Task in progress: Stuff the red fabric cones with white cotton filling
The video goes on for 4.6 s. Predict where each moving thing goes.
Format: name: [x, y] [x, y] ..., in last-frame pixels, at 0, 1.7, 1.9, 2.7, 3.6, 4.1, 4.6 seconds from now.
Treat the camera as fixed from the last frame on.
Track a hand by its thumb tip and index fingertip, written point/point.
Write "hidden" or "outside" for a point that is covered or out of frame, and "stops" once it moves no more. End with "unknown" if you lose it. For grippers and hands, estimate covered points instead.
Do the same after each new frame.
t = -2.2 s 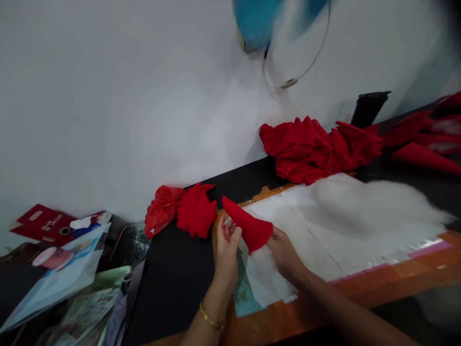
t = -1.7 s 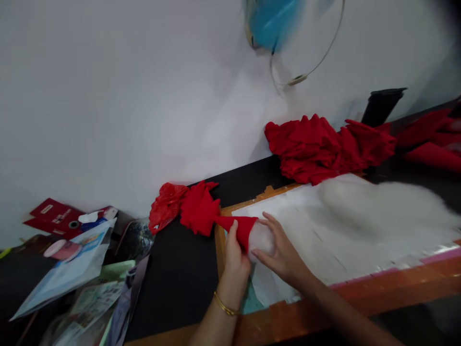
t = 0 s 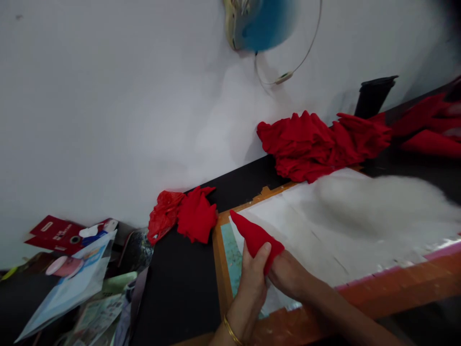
red fabric cone with cotton filling: [257, 237] [253, 253] [254, 252] [248, 242] [242, 242] [242, 242] [236, 237]
left hand: [266, 241]/[259, 231] [250, 238]/[251, 234] [252, 237]/[253, 234] [243, 232]/[249, 231] [239, 234]/[243, 231] [238, 233]/[241, 230] [232, 229]/[239, 229]
right hand: [262, 262]/[246, 255] [259, 266]/[242, 253] [260, 263]/[244, 247] [263, 252]/[257, 260] [256, 267]/[248, 262] [257, 269]/[246, 265] [255, 259]/[242, 251]

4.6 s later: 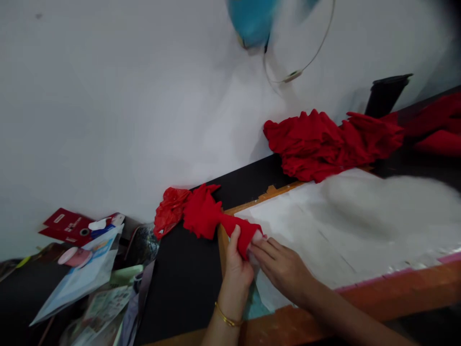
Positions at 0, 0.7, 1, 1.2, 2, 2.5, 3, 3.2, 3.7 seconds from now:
red fabric cone with cotton filling: [243, 233] [257, 237] [253, 237] [245, 244] [254, 246] [262, 244] [263, 251] [258, 244] [253, 241]
left hand: [239, 225]/[246, 225] [260, 241]/[261, 231] [240, 237]/[248, 231] [237, 233]/[240, 228] [247, 236]/[251, 232] [254, 234]/[254, 231] [265, 241]/[268, 245] [257, 239]/[259, 234] [252, 232]/[253, 228]
right hand: [263, 254]/[250, 246] [273, 254]/[264, 247] [273, 252]/[270, 255] [271, 273]/[263, 275] [278, 270]/[268, 261] [271, 278]/[261, 276] [273, 285]/[268, 280] [269, 277]/[271, 275] [268, 263]/[258, 262]

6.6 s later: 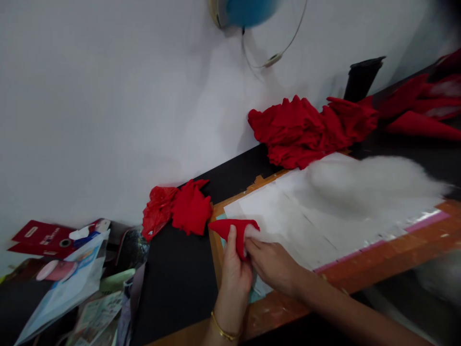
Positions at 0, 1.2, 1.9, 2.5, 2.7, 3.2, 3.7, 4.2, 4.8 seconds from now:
red fabric cone with cotton filling: [238, 234] [249, 221] [248, 262] [240, 269] [245, 268] [239, 253] [235, 242] [239, 241] [239, 244]
left hand: [235, 225]/[240, 223] [266, 237]/[250, 215] [232, 230]/[231, 224] [214, 242]/[207, 236] [219, 247]/[211, 239] [217, 237]/[229, 232] [214, 227]/[228, 225] [230, 231]/[241, 226] [243, 237]/[236, 225]
right hand: [254, 257]/[244, 252] [258, 227]/[255, 217] [274, 252]/[272, 252] [265, 293]/[264, 276] [254, 287]/[259, 262] [243, 264]/[245, 248] [244, 258]/[240, 243] [244, 260]/[237, 240] [249, 269]/[233, 256]

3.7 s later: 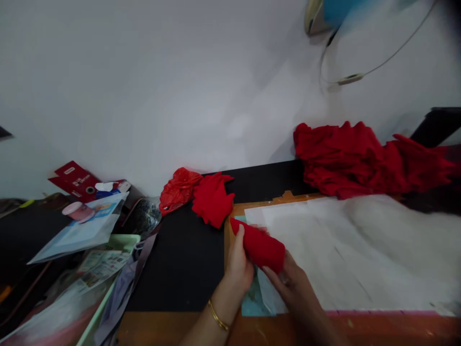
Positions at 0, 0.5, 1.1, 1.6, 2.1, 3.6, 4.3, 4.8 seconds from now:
red fabric cone with cotton filling: [261, 246] [268, 246] [268, 249] [277, 257] [267, 252] [268, 249] [253, 240] [262, 243]
left hand: [242, 223]/[255, 226] [263, 233]/[271, 232] [278, 244]/[264, 229] [291, 261]/[272, 234] [264, 234]/[263, 232] [276, 245]/[272, 238] [249, 227]/[253, 227] [266, 237]/[266, 233]
right hand: [267, 265]/[264, 248] [267, 267]/[263, 244] [273, 278]/[260, 259] [284, 287]/[269, 268] [289, 280]/[271, 275] [283, 282]/[265, 263] [287, 270]/[287, 248] [281, 262]/[276, 252]

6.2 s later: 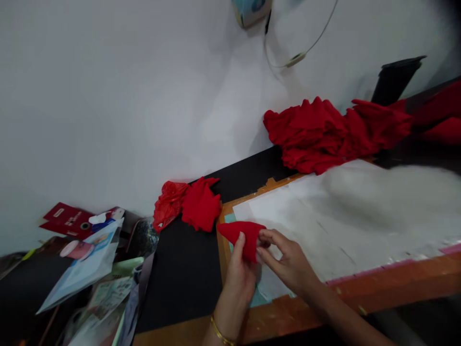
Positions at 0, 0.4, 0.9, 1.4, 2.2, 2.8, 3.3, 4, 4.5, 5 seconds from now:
red fabric cone with cotton filling: [245, 237] [247, 239] [246, 236] [262, 222] [251, 213] [251, 209] [238, 203] [239, 212] [246, 215] [238, 214]
left hand: [243, 231]/[252, 230] [246, 234]/[253, 230] [258, 238]/[254, 230] [273, 243]/[266, 216] [257, 220]/[256, 213] [251, 208]/[255, 205] [250, 209]/[250, 207] [249, 210]/[251, 209] [255, 215]/[257, 214] [249, 216]/[246, 212]
right hand: [262, 249]/[255, 236] [264, 240]/[263, 249] [263, 247]/[254, 243] [260, 225]/[258, 223] [247, 211]/[250, 211] [246, 200]/[248, 203] [259, 198]/[262, 197] [261, 235]/[264, 208] [265, 228]/[259, 220] [264, 236]/[264, 241]

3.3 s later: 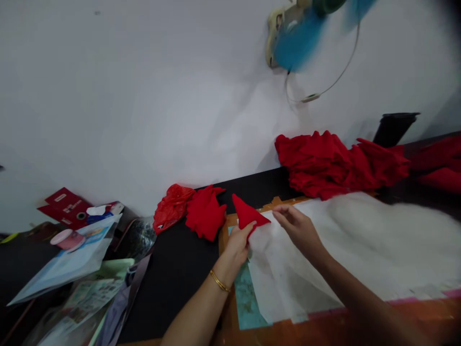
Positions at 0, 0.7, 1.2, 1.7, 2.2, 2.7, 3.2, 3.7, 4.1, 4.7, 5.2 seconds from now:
red fabric cone with cotton filling: [247, 214] [248, 222] [254, 227] [246, 226] [251, 232] [239, 226] [267, 237] [269, 243] [272, 245] stops
left hand: [259, 222]/[258, 220] [258, 222]/[259, 222] [263, 228]/[264, 229] [257, 228]/[253, 224] [263, 233]/[261, 230] [248, 225]/[245, 224] [264, 227]/[276, 234] [258, 241]/[261, 235] [268, 248]/[266, 231] [271, 249]/[273, 239] [266, 264]/[276, 259]
right hand: [271, 212]/[272, 211] [269, 248]/[275, 222] [273, 243]/[268, 234] [272, 250]/[271, 255] [268, 241]/[266, 239] [293, 243]/[293, 250] [286, 234]/[278, 227] [282, 237]/[279, 237] [281, 239]/[279, 239] [285, 250]/[276, 231] [290, 254]/[281, 245]

